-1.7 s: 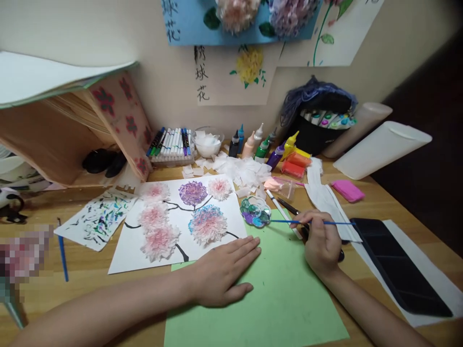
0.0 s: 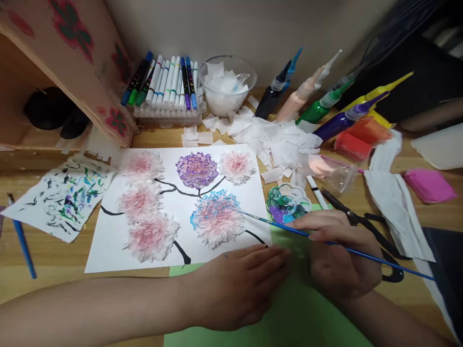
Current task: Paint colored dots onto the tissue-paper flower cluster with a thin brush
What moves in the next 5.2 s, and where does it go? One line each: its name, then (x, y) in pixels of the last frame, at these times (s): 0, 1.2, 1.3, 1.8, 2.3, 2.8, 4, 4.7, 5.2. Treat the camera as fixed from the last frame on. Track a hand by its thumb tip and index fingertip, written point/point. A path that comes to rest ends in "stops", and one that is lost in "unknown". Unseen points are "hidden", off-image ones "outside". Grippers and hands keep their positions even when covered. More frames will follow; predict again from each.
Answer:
thin blue paintbrush: hidden (336, 249) (336, 251) (448, 254) (434, 264) (387, 256) (317, 206) (326, 204) (398, 209)

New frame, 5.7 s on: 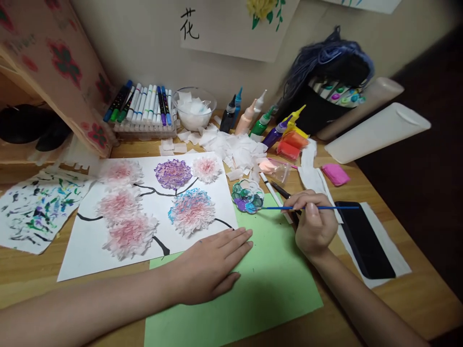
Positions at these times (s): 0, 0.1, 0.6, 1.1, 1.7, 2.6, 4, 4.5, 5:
thin blue paintbrush: (307, 208) (312, 210) (313, 211) (311, 193) (253, 184) (259, 179) (253, 178) (304, 184) (313, 206)
right hand: (308, 203)/(295, 210) (307, 205)/(294, 211) (312, 206)/(298, 212) (319, 186)/(309, 191) (248, 183)/(241, 192) (254, 179)/(247, 186) (250, 174)/(243, 182) (292, 181)/(283, 188) (307, 201)/(294, 209)

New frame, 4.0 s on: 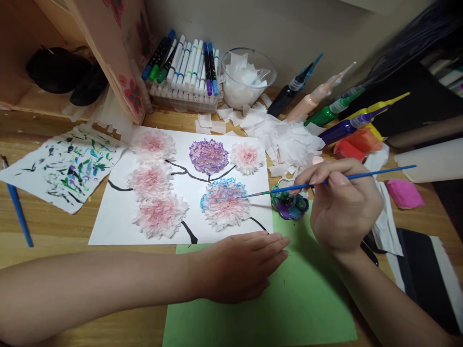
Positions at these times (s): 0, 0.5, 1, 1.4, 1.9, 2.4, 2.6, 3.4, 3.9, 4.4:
thin blue paintbrush: (331, 181) (435, 210) (413, 238) (406, 235) (414, 234) (393, 226) (391, 226) (354, 193) (338, 194) (324, 184)
left hand: (272, 284)/(286, 254) (266, 282)/(286, 255) (266, 280)/(287, 256) (265, 278)/(286, 253) (266, 279)/(291, 255) (266, 279)/(289, 255) (265, 279)/(290, 255) (267, 285)/(290, 258) (272, 286)/(288, 255) (273, 284)/(286, 253)
right hand: (325, 176)/(314, 184) (402, 199)/(385, 207) (403, 229)/(373, 232) (396, 225)/(368, 230) (406, 224)/(371, 227) (391, 219)/(359, 223) (391, 219)/(360, 223) (389, 177)/(368, 189) (324, 187)/(304, 195) (320, 177)/(309, 186)

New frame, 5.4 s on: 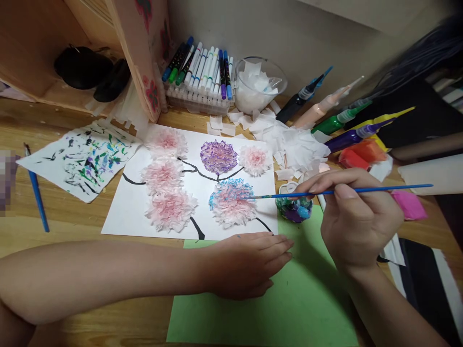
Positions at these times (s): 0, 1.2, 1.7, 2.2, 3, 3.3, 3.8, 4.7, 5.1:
thin blue paintbrush: (339, 192) hidden (339, 213) (378, 217) (395, 218) (392, 216) (366, 219) (342, 217) (352, 220)

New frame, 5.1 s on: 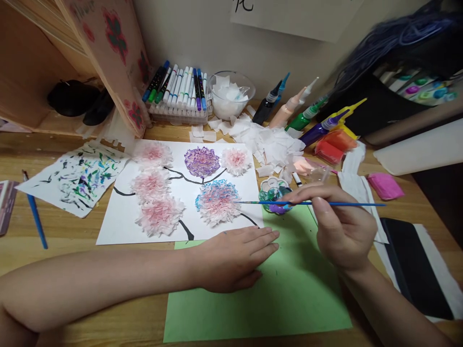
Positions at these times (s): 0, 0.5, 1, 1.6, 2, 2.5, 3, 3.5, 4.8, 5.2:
thin blue paintbrush: (311, 203) (307, 202) (301, 204) (426, 178) (344, 184) (339, 184) (330, 199) (300, 198) (360, 183) (348, 184)
right hand: (312, 199)/(292, 201) (307, 198)/(286, 200) (304, 201)/(283, 201) (412, 163)/(372, 182) (344, 172)/(328, 194) (341, 174)/(325, 193) (338, 192)/(309, 198) (309, 190)/(285, 198) (353, 173)/(329, 191) (343, 173)/(324, 195)

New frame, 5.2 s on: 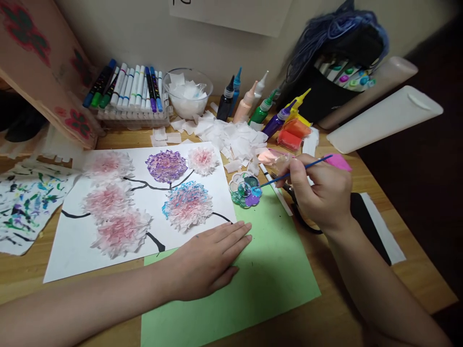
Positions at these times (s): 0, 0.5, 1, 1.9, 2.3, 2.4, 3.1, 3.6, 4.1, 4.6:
thin blue paintbrush: (295, 172) (294, 172) (272, 187) (276, 188) (268, 191) (262, 193) (258, 194) (263, 192) (302, 171) (294, 172)
right hand: (290, 163)/(280, 184) (289, 164)/(281, 185) (279, 178)/(257, 189) (282, 180)/(256, 192) (271, 186)/(250, 193) (267, 189)/(246, 195) (263, 192)/(243, 196) (267, 189)/(245, 196) (297, 162)/(283, 185) (291, 163)/(280, 180)

